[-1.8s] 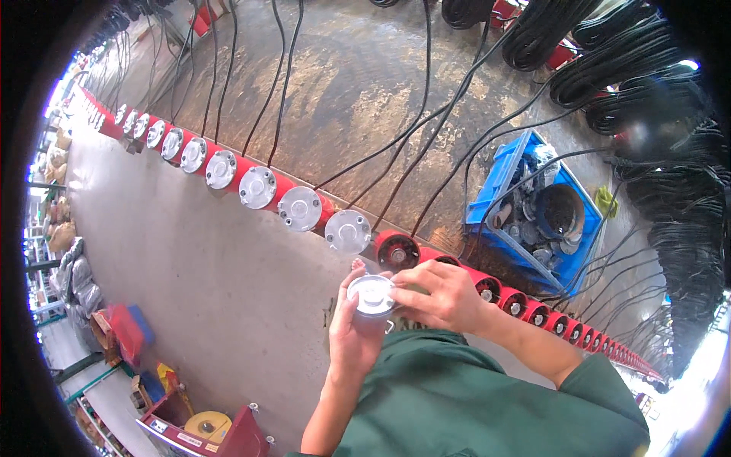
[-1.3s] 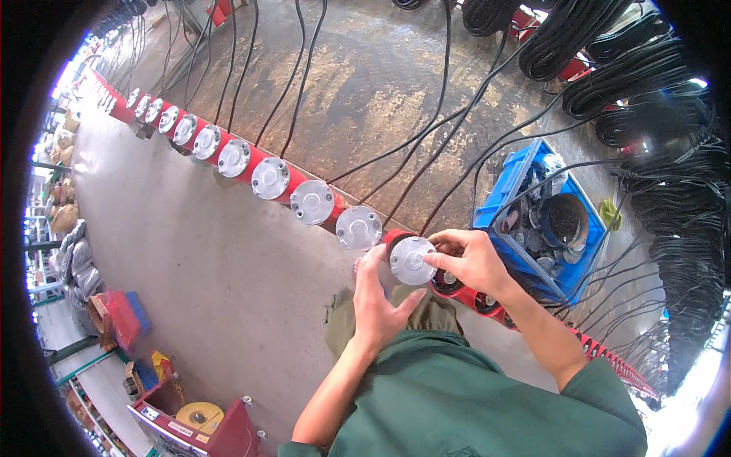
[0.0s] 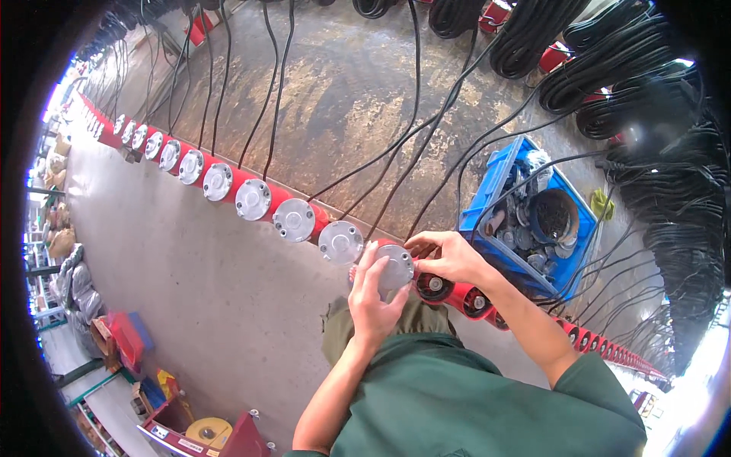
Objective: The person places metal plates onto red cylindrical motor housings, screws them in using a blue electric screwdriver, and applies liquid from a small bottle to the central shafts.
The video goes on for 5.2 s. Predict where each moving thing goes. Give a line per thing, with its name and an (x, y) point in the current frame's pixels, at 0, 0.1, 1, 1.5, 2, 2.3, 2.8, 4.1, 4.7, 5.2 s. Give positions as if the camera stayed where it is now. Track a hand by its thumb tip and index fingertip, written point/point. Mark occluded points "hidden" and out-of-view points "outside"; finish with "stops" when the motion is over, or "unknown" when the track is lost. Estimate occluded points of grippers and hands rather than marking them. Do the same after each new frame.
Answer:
round silver metal plate: (392, 266) (392, 266) (393, 288) (393, 288) (393, 288) (393, 288) (394, 257) (406, 254) stops
hammer with dark handle: hidden hidden (496, 221) (493, 215) (495, 217) (528, 228) (478, 274) (432, 268) (458, 263) (433, 275)
right hand: (416, 265)/(406, 248) (415, 265)/(406, 249) (507, 212)/(504, 210) (497, 203)/(500, 214) (492, 201)/(495, 215) (536, 220)/(526, 223) (481, 318)/(473, 302) (434, 286)/(443, 278) (444, 287)/(449, 279) (434, 290)/(440, 281)

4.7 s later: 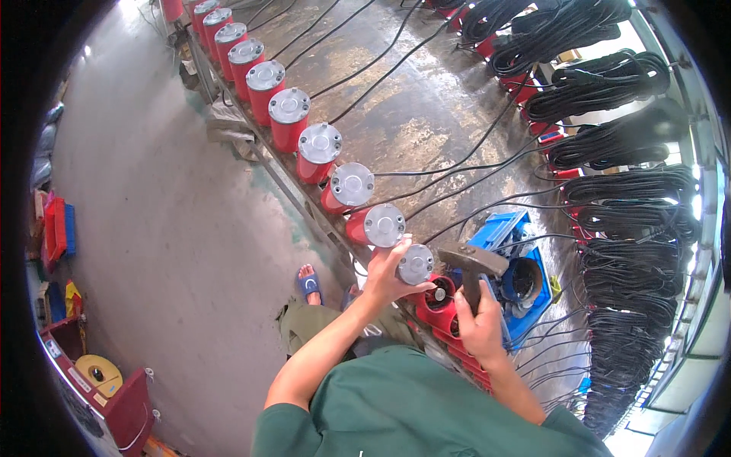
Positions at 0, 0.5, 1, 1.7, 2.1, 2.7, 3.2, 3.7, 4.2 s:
hammer with dark handle: (472, 280) (440, 286) (440, 282) (440, 293) (430, 292) (476, 292) (496, 292) stops
left hand: (428, 284)/(409, 240) (429, 282)/(410, 237) (428, 282)/(408, 237) (430, 282)/(410, 242) (419, 283)/(405, 242) (402, 270)/(389, 230) (390, 267)/(395, 227) (491, 242)/(489, 219) (447, 267)/(450, 247)
right hand: (453, 297)/(456, 292) (436, 299)/(442, 294) (438, 299)/(442, 296) (438, 305)/(442, 301) (427, 307)/(434, 298) (474, 311)/(476, 305) (494, 306)/(494, 301) (506, 301)/(507, 297) (519, 293)/(518, 288)

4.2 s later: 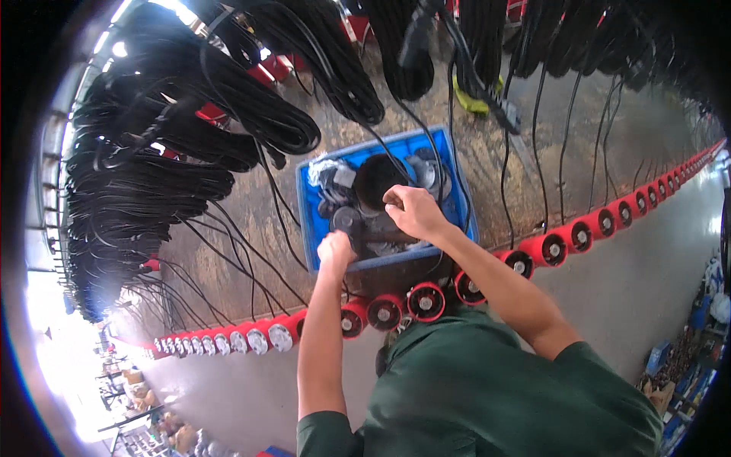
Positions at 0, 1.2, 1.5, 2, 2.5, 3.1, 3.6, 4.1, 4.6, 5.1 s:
round silver metal plate: hidden (338, 269) (310, 289) (341, 285) (335, 290) (316, 308) (312, 345) (303, 363) (317, 374) (318, 368)
left hand: (355, 256)/(340, 245) (322, 271)/(325, 269) (287, 287)/(309, 261) (337, 298)/(341, 259) (341, 314)/(326, 268) (326, 316)/(298, 293) (300, 356)/(294, 333) (293, 368)/(288, 350) (306, 378)/(303, 363) (305, 372)/(303, 358)
right hand: (389, 207)/(389, 200) (391, 171)/(391, 163) (373, 192)/(378, 181) (332, 269)/(329, 261) (341, 269)/(341, 257) (352, 242)/(355, 235) (386, 187)/(389, 178) (378, 181)/(379, 177) (320, 305)/(322, 302) (324, 332)/(309, 326)

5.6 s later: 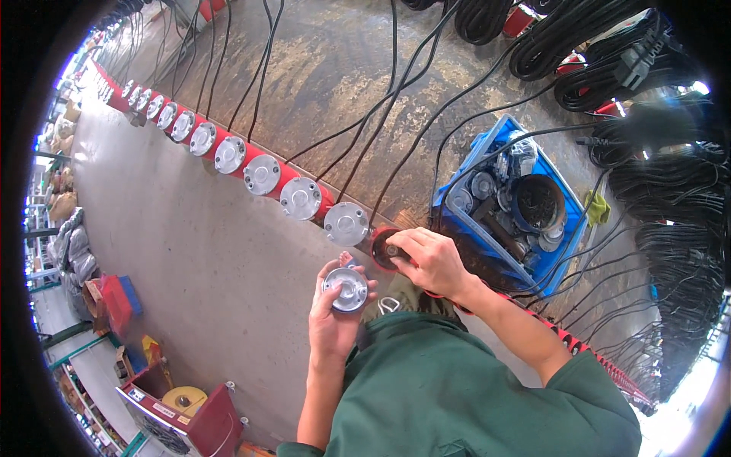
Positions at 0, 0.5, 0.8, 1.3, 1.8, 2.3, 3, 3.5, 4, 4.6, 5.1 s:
round silver metal plate: (345, 289) (361, 287) (397, 265) (391, 252) (392, 251) (394, 250) (394, 250) (400, 256) (411, 262) (391, 253) (376, 246)
left hand: (335, 284)/(336, 261) (336, 283)/(353, 266) (376, 285)/(387, 275) (408, 275)/(364, 234) (407, 269)/(374, 235) (404, 271)/(388, 243) (403, 272)/(392, 245) (409, 263)/(380, 235) (426, 278)/(395, 234) (407, 273)/(386, 242) (374, 253)/(367, 236)
right hand: (397, 262)/(393, 241) (394, 305)/(388, 282) (419, 266)/(417, 252) (410, 248)/(410, 238) (417, 251)/(408, 236) (416, 254)/(407, 238) (417, 241)/(410, 233) (388, 216)/(386, 213) (403, 225)/(395, 219) (388, 229)/(384, 222) (525, 249)/(525, 246)

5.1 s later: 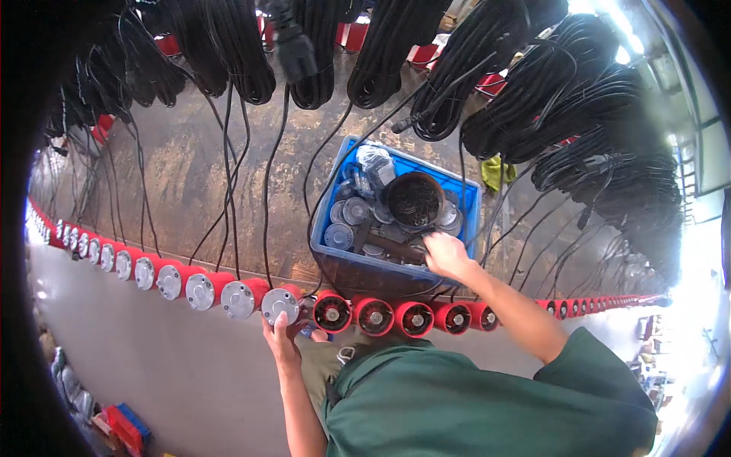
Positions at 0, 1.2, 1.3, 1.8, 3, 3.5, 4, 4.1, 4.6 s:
green-handled pliers: hidden (368, 269) (361, 280) (308, 286) (314, 307) (302, 282) (293, 315) (289, 317) (331, 272)
left hand: (280, 312)/(275, 299) (356, 340)/(356, 342) (314, 315)/(300, 309) (315, 297)/(282, 284) (316, 292)/(283, 280) (316, 295)/(281, 282) (316, 294)/(281, 282) (315, 295)/(282, 282) (296, 299)/(285, 285)
right hand: (426, 249)/(427, 245) (356, 306)/(356, 312) (368, 303)/(362, 279) (333, 272)/(303, 269) (334, 330)/(334, 314) (333, 298)/(315, 281) (309, 332)/(306, 324) (303, 349)/(313, 341) (359, 257)/(318, 254)

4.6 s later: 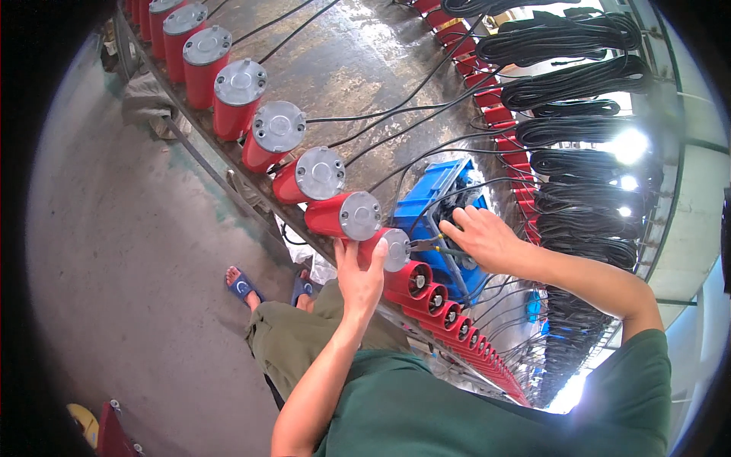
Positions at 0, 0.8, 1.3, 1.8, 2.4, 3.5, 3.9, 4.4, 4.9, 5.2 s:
round silver metal plate: hidden hidden hidden hidden hidden (458, 244) (453, 256) (479, 276) (484, 280) (486, 283)
green-handled pliers: (440, 244) (431, 239) (445, 272) (455, 279) hidden hidden hidden hidden hidden hidden
left hand: (391, 250)/(359, 228) (400, 255)/(352, 224) (402, 255)/(354, 225) (376, 250)/(348, 233) (397, 193)/(391, 186) (463, 255)/(459, 219) (455, 240)/(452, 232) (481, 290)/(480, 253) (485, 302)/(484, 254) (485, 305)/(487, 258)
right hand: (472, 247)/(448, 225) (458, 231)/(437, 222) (459, 295)/(451, 287) (460, 297)/(447, 287) (458, 240)/(475, 236) (474, 220)/(471, 222) (484, 221)/(479, 219) (491, 266)/(491, 258) (497, 271)/(496, 264) (496, 272)/(496, 265)

